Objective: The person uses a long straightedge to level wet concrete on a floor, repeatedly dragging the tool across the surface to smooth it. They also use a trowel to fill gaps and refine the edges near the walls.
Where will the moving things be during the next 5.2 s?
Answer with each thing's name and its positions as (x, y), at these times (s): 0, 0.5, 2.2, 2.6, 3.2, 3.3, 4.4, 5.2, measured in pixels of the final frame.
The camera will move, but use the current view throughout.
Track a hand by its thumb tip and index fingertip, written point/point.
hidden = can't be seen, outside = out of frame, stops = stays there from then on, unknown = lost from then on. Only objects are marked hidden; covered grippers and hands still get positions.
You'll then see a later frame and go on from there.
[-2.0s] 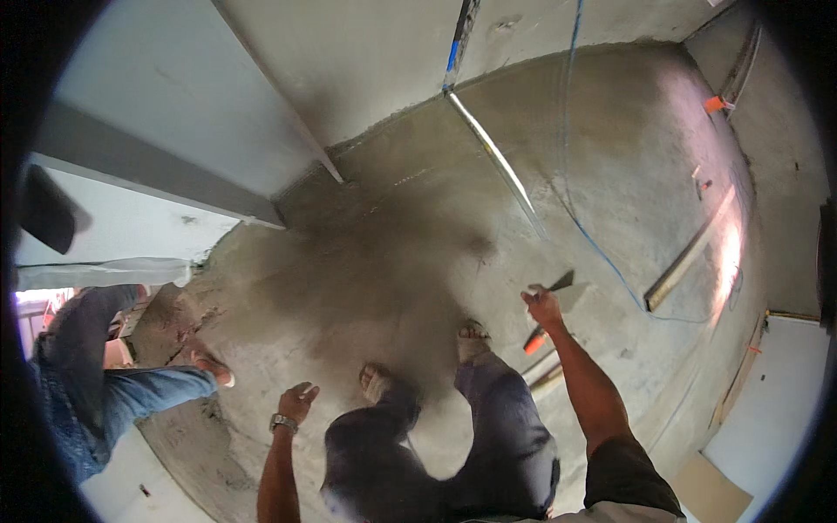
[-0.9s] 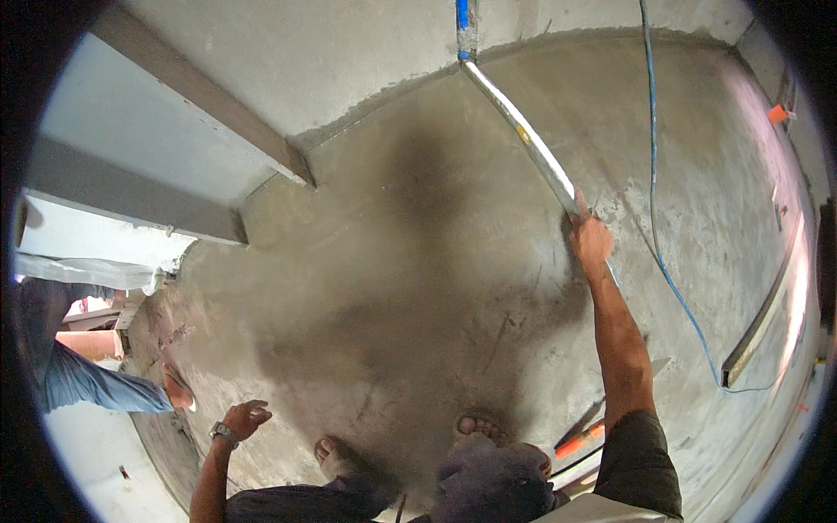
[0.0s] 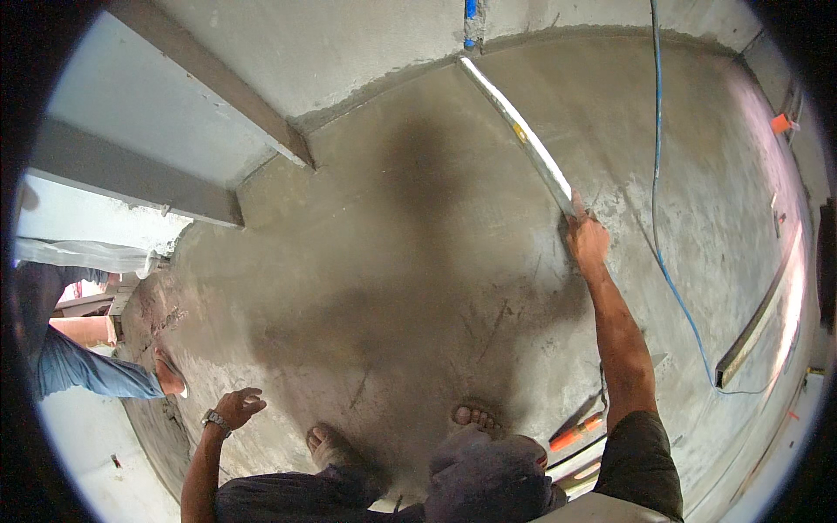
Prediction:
long aluminum straightedge: (552, 179) (550, 183) (538, 192) (533, 191) (526, 200) (523, 198) (512, 204) (503, 212)
left hand: (263, 405)/(257, 394) (262, 403)/(257, 392) (276, 402)/(269, 388) stops
right hand: (571, 221)/(576, 190) (568, 229)/(575, 193) (557, 239)/(562, 197) (556, 239)/(562, 200) (550, 241)/(552, 202) (549, 243)/(550, 202) (537, 245)/(541, 208) (528, 249)/(530, 213)

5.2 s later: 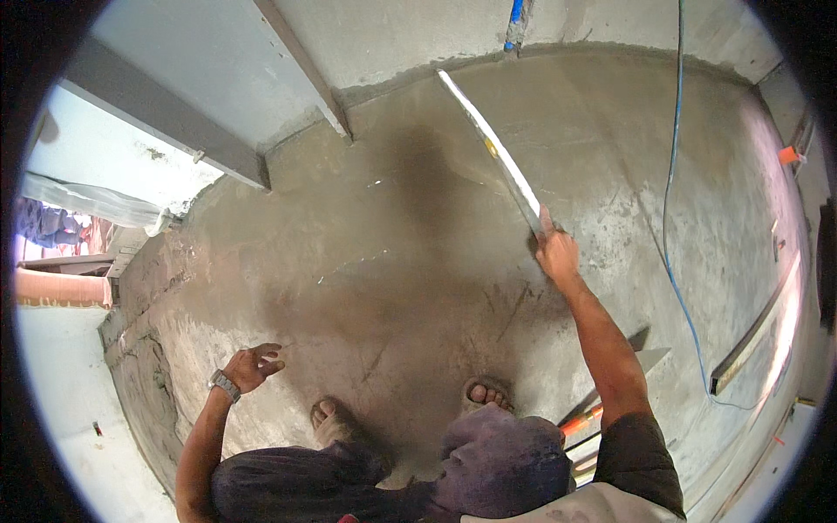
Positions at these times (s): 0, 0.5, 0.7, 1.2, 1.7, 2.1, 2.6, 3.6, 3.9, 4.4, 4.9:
long aluminum straightedge: (524, 194) (511, 197) (504, 194) (498, 195) (491, 196) (490, 199) (489, 205) (477, 200) (474, 208) (461, 203) (451, 204)
right hand: (540, 238)/(545, 204) (532, 240)/(534, 209) (527, 240)/(530, 208) (520, 242)/(523, 211) (514, 246)/(517, 211) (511, 245)/(513, 212) (510, 248)/(511, 215) (502, 247)/(503, 215) (501, 251)/(500, 219) (490, 250)/(487, 214) (484, 249)/(480, 213)

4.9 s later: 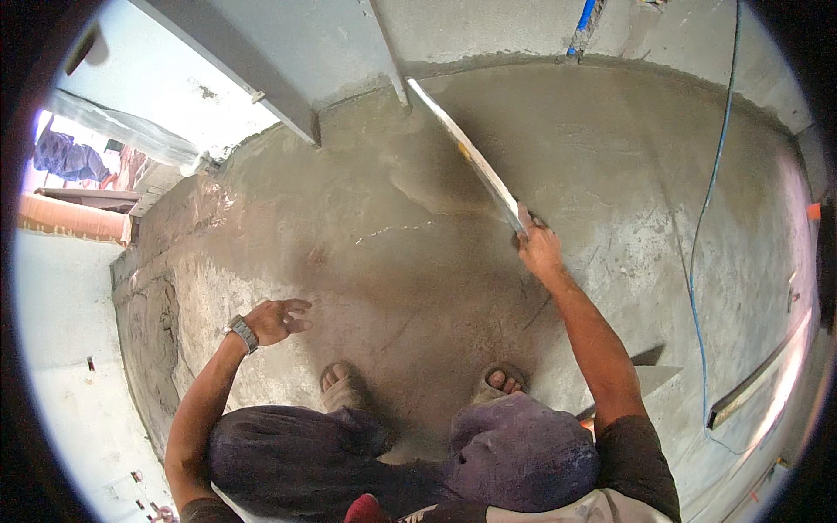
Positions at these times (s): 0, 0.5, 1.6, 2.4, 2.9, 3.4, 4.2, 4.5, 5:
long aluminum straightedge: (498, 192) (520, 219) (510, 194) (496, 194) (501, 218) (522, 250) (605, 231) (604, 220) (581, 224)
right hand: (523, 241)/(525, 205) (542, 270)/(547, 239) (531, 244)/(535, 210) (520, 238)/(520, 205) (524, 266)/(526, 232) (549, 308)/(554, 278) (600, 285)/(617, 263) (598, 257)/(620, 236) (579, 268)/(596, 240)

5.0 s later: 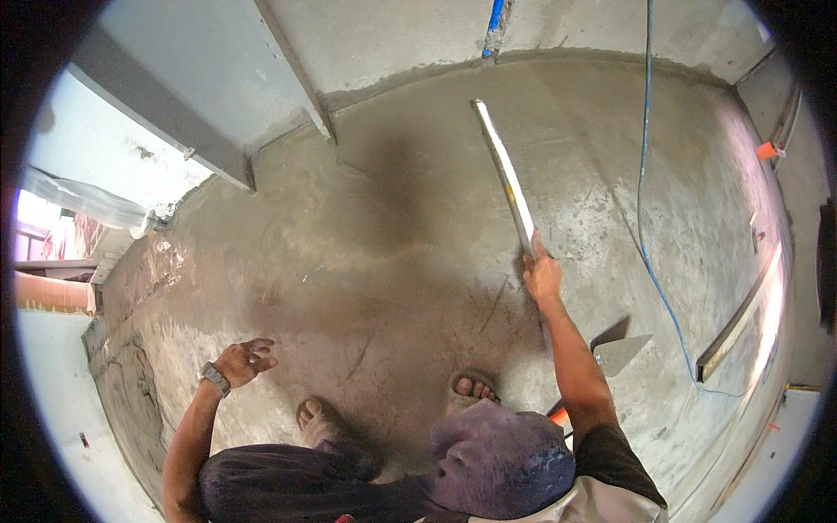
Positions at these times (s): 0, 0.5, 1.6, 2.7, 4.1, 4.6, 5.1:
long aluminum straightedge: (521, 218) (549, 200) (488, 189) (595, 169) (581, 140) (566, 145) (550, 152)
left hand: (275, 364)/(268, 345) (274, 365)/(266, 346) (276, 365)/(269, 347) (268, 372)/(262, 360) (250, 385)/(242, 375) stops
right hand: (527, 260)/(538, 230) (546, 238)/(561, 212) (511, 236)/(515, 204) (596, 194)/(608, 180) (583, 163)/(593, 159) (570, 171)/(579, 157) (558, 183)/(563, 161)

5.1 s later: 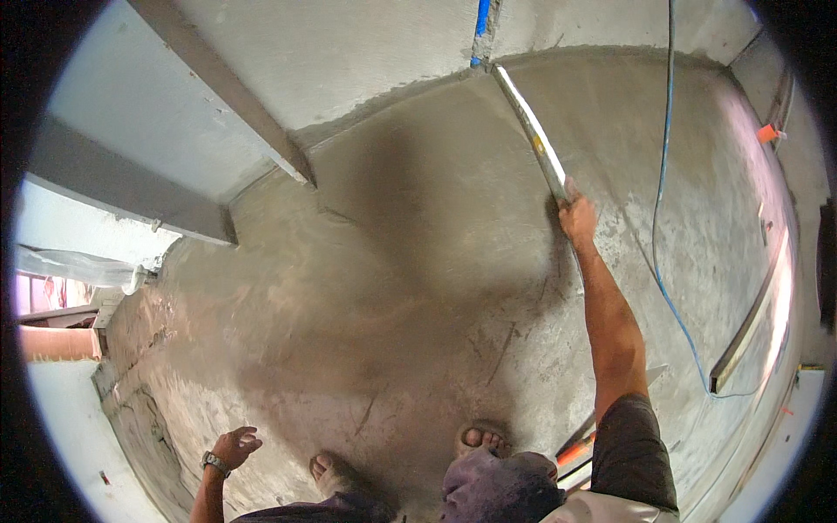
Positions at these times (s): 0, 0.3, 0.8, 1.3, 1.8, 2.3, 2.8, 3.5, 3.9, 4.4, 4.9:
long aluminum straightedge: (553, 171) (546, 177) (534, 187) (512, 200) (496, 218) (508, 200) (505, 190) (463, 214) (452, 236) (462, 218) (426, 234)
right hand: (564, 206)/(568, 180) (557, 211)/(563, 187) (546, 223)/(551, 198) (528, 239)/(533, 211) (513, 257)/(516, 227) (519, 240)/(524, 212) (512, 228)/(519, 201) (483, 251)/(484, 220) (482, 269)/(478, 239) (483, 256)/(483, 227) (460, 284)/(452, 240)

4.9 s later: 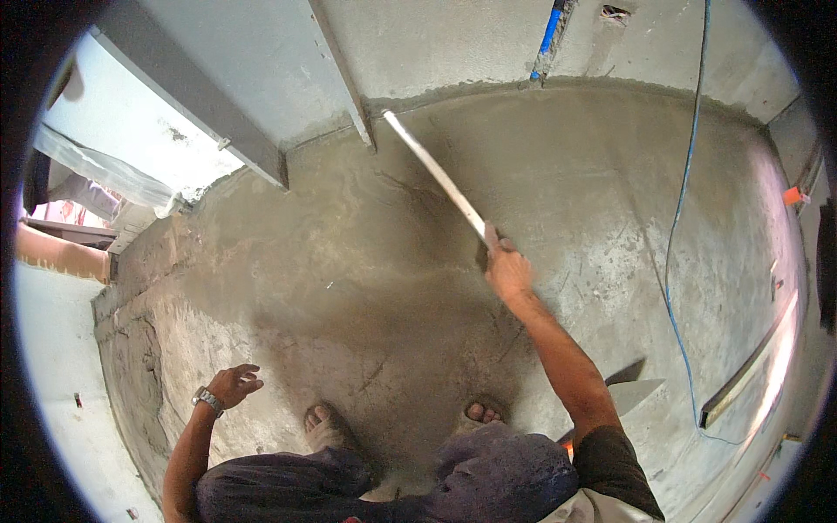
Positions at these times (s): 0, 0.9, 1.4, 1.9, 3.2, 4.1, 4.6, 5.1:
long aluminum straightedge: (469, 213) (537, 196) (503, 199) (566, 188) (617, 201) (530, 236) (605, 252) (488, 238)
right hand: (491, 264)/(492, 222) (541, 250)/(551, 208) (524, 244)/(521, 205) (573, 236)/(579, 195) (611, 225)/(622, 208) (541, 278)/(549, 246) (591, 281)/(606, 263) (505, 283)/(509, 247)

